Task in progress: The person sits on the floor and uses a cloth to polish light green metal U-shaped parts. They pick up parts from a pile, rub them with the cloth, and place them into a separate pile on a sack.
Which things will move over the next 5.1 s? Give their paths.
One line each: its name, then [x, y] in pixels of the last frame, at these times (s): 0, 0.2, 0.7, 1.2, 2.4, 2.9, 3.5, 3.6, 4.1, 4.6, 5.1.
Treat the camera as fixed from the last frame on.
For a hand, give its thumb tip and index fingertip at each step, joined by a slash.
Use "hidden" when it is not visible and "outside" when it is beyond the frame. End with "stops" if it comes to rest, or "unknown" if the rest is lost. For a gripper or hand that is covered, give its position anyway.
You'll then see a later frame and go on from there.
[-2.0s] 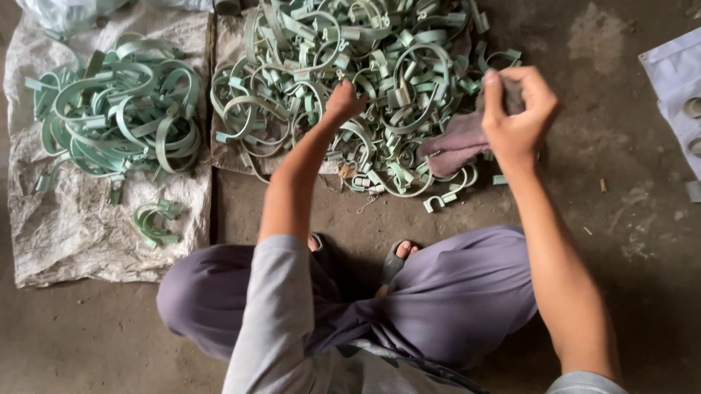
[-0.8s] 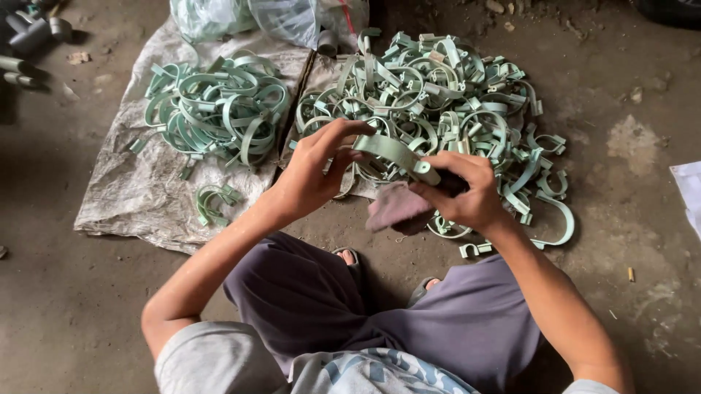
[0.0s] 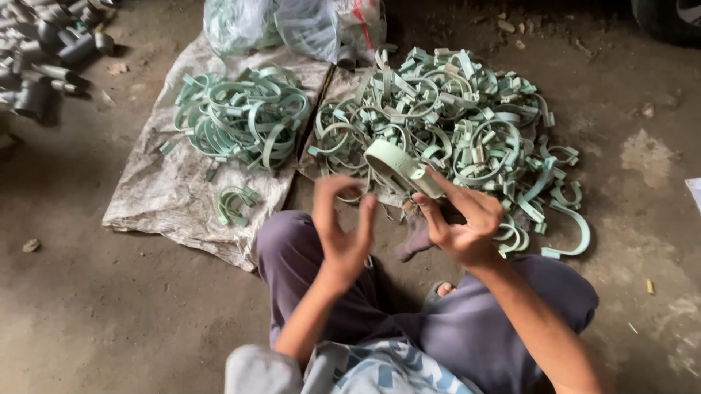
light green U-shaped clamp: [396, 164] [383, 168] [384, 177] [384, 193] [423, 199] [409, 203] [399, 203] [397, 202] [426, 199] [444, 215] [449, 214]
mauve polishing cloth: [422, 230] [417, 236] [448, 246] [441, 249] [463, 272] [442, 246] [436, 250] [436, 249] [471, 265] [469, 252] [462, 253]
left hand: [372, 191]/[361, 180] [404, 209]/[401, 189] [401, 214]/[401, 190] [439, 244]/[403, 206] [453, 263]/[428, 220] [440, 235]/[421, 218] [444, 241]/[416, 215] [438, 240]/[411, 212] [423, 235]/[432, 212] [439, 247]/[444, 228] [443, 246]/[447, 228]
right hand: [418, 194]/[427, 176] [408, 203]/[412, 184] [452, 208]/[444, 175] [448, 232]/[450, 206] [488, 262]/[481, 264] [454, 261]/[456, 236] [437, 253]/[448, 224] [437, 250]/[441, 236] [488, 219]/[493, 218] [456, 229]/[456, 229] [451, 241]/[448, 231]

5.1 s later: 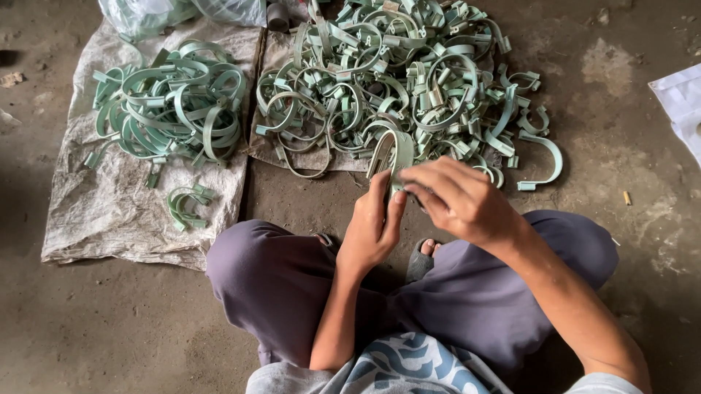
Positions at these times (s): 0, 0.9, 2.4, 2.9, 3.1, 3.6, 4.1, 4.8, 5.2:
light green U-shaped clamp: [400, 156] [401, 170] [400, 168] [404, 174] [415, 176] [393, 158] [398, 160] [426, 177] [425, 176]
mauve polishing cloth: [418, 197] [433, 199] [418, 206] [435, 214] [436, 211] [430, 202] [429, 200] [462, 196] [454, 183]
left hand: [399, 194]/[402, 173] [402, 206]/[407, 184] [387, 194]/[397, 203] [391, 200]/[401, 213] [394, 201]/[406, 215] [393, 197]/[396, 193] [392, 195]/[399, 203] [414, 200]/[417, 203] [407, 195]/[410, 198]
right hand: [404, 185]/[398, 174] [424, 167]/[410, 159] [403, 181]/[402, 185] [418, 178]/[418, 181] [443, 165]/[438, 160] [408, 190]/[415, 177] [411, 176]/[407, 171] [440, 147]/[439, 149] [441, 159]/[439, 163]

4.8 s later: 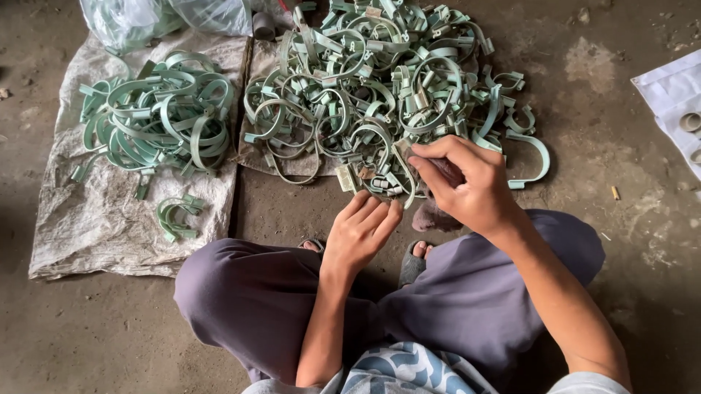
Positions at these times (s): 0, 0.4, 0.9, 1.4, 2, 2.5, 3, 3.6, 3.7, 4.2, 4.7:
light green U-shaped clamp: [405, 181] [405, 180] [408, 185] [411, 192] [397, 196] [405, 168] [394, 164] [395, 165] [394, 165] stops
mauve polishing cloth: [438, 199] [431, 187] [434, 176] [441, 226] [419, 223] [442, 174] [421, 190] [400, 211] [406, 202] [397, 223] [404, 214]
left hand: [394, 204]/[398, 207] [388, 200]/[391, 203] [394, 204]/[396, 206] [370, 207]/[397, 210] [376, 214]/[401, 221] [402, 224]/[405, 198] [376, 206]/[386, 196] [368, 211]/[378, 196] [366, 211]/[378, 199] [365, 218]/[376, 198] [355, 218]/[375, 199]
right hand: [414, 151]/[413, 154] [417, 163]/[416, 167] [412, 149]/[414, 155] [420, 177]/[410, 138] [395, 163]/[381, 153] [402, 170]/[416, 141] [388, 178]/[423, 165] [384, 187]/[381, 175] [380, 185]/[375, 171] [378, 198]/[373, 192] [380, 195]/[375, 189]

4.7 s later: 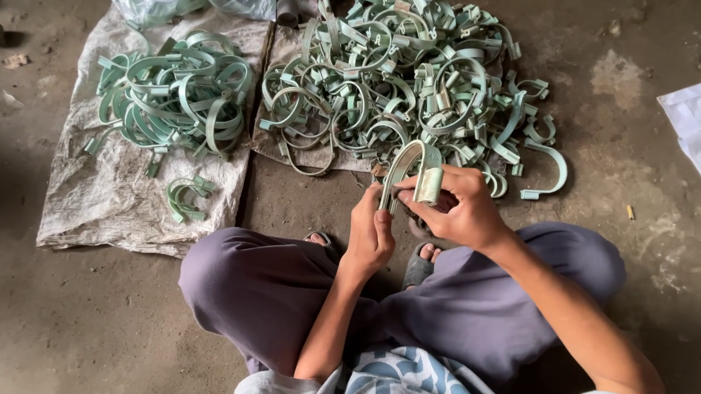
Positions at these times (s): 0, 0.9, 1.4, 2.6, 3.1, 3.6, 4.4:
light green U-shaped clamp: [415, 166] [397, 162] [396, 169] [391, 170] [398, 168] [401, 183] [392, 190]
mauve polishing cloth: [427, 213] [414, 199] [410, 203] [415, 205] [406, 236] [412, 200] hidden
left hand: [376, 213]/[395, 196] [380, 203]/[393, 197] [374, 201]/[392, 196] [374, 190]/[382, 206] [382, 214]/[356, 175] [390, 208]/[396, 221] [383, 208]/[391, 221]
right hand: [404, 193]/[400, 185] [400, 160]/[401, 158] [397, 153]/[401, 158] [398, 160]/[396, 155] [395, 174]/[395, 172] [400, 189]/[391, 194] [405, 177]/[390, 170]

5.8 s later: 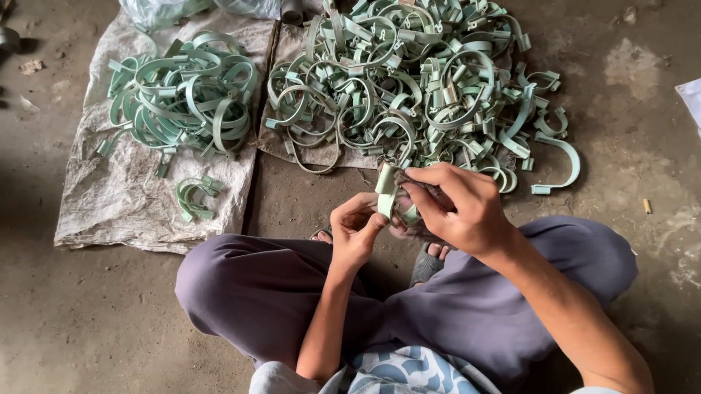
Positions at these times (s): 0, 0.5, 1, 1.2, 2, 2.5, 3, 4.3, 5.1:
light green U-shaped clamp: [388, 195] [371, 174] [346, 182] [347, 182] [378, 182] [390, 190] [384, 187] [308, 208] [338, 185]
mauve polishing cloth: [414, 208] [437, 218] [406, 182] [405, 220] [441, 203] [445, 196] [420, 200] [356, 272] [370, 205]
left hand: [398, 216]/[399, 202] [387, 204]/[381, 195] [371, 207]/[380, 197] [369, 205]/[377, 197] [393, 217]/[404, 216] [404, 215]/[417, 220] [354, 204]/[367, 177] [301, 235]/[320, 245] [323, 209]/[347, 220]
right hand: [407, 183]/[405, 175] [433, 176]/[435, 165] [400, 181]/[398, 174] [402, 189]/[396, 187] [423, 161]/[423, 154] [424, 167]/[424, 164] [418, 169]/[414, 165] [344, 227]/[340, 179] [352, 182]/[360, 176]

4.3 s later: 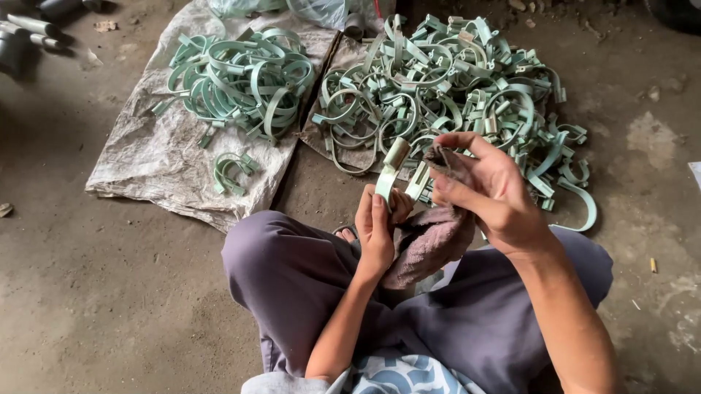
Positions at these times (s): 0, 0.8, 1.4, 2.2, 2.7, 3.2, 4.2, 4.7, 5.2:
light green U-shaped clamp: [390, 175] [410, 166] [422, 162] [411, 162] [411, 160] [405, 159] [429, 158] [433, 173] [427, 175]
mauve polishing cloth: [434, 232] [437, 188] [454, 172] [451, 181] [457, 191] [437, 177] [463, 184] [481, 183] [454, 201]
left hand: [379, 197]/[390, 211] [393, 184]/[409, 199] [404, 176]/[418, 192] [435, 186]/[417, 174] [418, 178]/[415, 178] [412, 177]/[411, 176] [415, 175]/[427, 185] [412, 185]/[425, 202] [410, 186]/[418, 204]
right hand: [434, 188]/[434, 149] [425, 165]/[432, 161] [454, 143]/[455, 139] [470, 172]/[470, 152] [475, 169]/[460, 161] [461, 172]/[453, 167] [478, 157]/[481, 153] [467, 151]/[468, 153] [456, 162]/[457, 166]

